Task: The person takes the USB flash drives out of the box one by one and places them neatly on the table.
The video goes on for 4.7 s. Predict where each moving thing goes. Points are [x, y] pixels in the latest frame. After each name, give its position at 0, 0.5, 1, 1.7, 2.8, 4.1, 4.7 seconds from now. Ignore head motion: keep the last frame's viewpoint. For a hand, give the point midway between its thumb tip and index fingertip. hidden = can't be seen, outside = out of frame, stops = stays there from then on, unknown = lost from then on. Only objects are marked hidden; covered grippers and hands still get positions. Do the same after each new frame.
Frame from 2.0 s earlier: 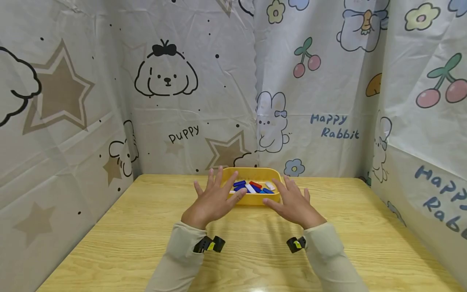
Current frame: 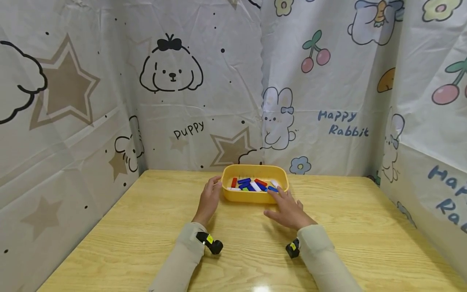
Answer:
yellow plastic box: [255, 184] [257, 189] [257, 198] [259, 202] [256, 206] stops
bright blue rounded USB drive: [272, 189] [272, 189] [272, 189] [272, 189] [272, 189] [265, 213] [267, 211]
left hand: [217, 178] [218, 178] [219, 179] [224, 182] [223, 189] stops
right hand: [260, 198] [263, 204] [264, 212] [264, 217] [269, 197] [268, 210] [269, 212]

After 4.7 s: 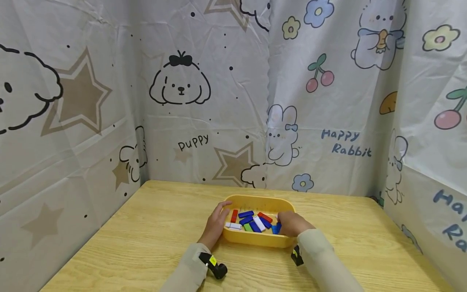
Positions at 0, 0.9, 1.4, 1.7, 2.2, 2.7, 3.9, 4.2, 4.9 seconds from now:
bright blue rounded USB drive: [279, 226] [278, 215] [281, 209] [280, 205] [269, 214] [260, 234] [258, 263] stops
right hand: [271, 227] [269, 215] [272, 207] [272, 206] [262, 216] [252, 233] [250, 262] stops

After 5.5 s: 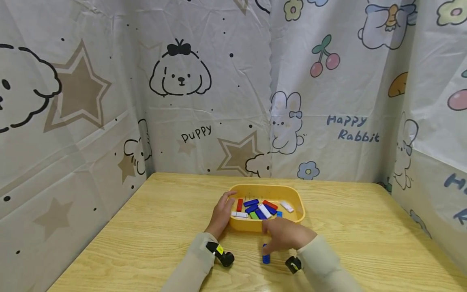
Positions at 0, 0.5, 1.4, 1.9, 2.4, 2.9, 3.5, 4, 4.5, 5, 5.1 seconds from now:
dark blue USB drive: [260, 213] [260, 213] [260, 213] [260, 213] [263, 217] [263, 218] [265, 216] [269, 211] [271, 202] [273, 190] [273, 189]
right hand: [257, 240] [264, 211] [263, 211] [257, 212] [257, 216] [259, 217] [258, 215] [261, 211] [264, 201] [266, 191] [266, 190]

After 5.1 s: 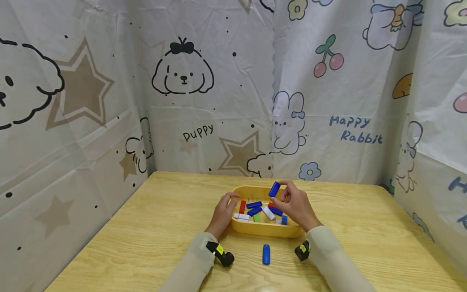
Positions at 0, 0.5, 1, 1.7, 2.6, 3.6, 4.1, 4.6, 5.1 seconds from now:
dark blue USB drive: [274, 190] [276, 201] [277, 215] [281, 251] [277, 255] stops
right hand: [268, 191] [270, 202] [270, 217] [275, 248] [272, 253] [272, 254] [269, 246] [266, 217] [271, 205]

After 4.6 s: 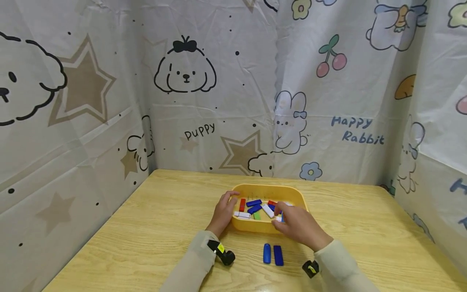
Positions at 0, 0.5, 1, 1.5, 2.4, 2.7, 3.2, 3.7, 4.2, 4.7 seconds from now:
dark blue USB drive: [273, 208] [273, 208] [273, 208] [275, 209] [272, 212] [273, 213] [273, 213] [273, 210] [271, 206] [267, 219]
right hand: [267, 217] [272, 204] [266, 204] [265, 209] [264, 210] [264, 212] [265, 213] [265, 210] [263, 206] [259, 218]

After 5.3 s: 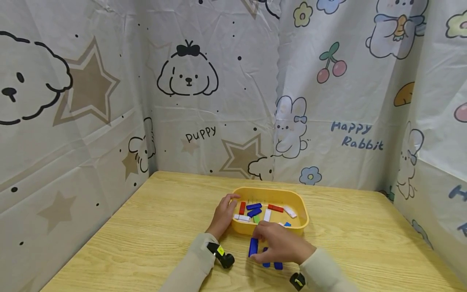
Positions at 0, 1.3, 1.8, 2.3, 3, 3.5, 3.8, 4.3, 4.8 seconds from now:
right hand: [247, 245] [249, 251] [248, 252] [248, 252] [246, 242] [252, 216] [254, 209] [247, 205] [246, 207]

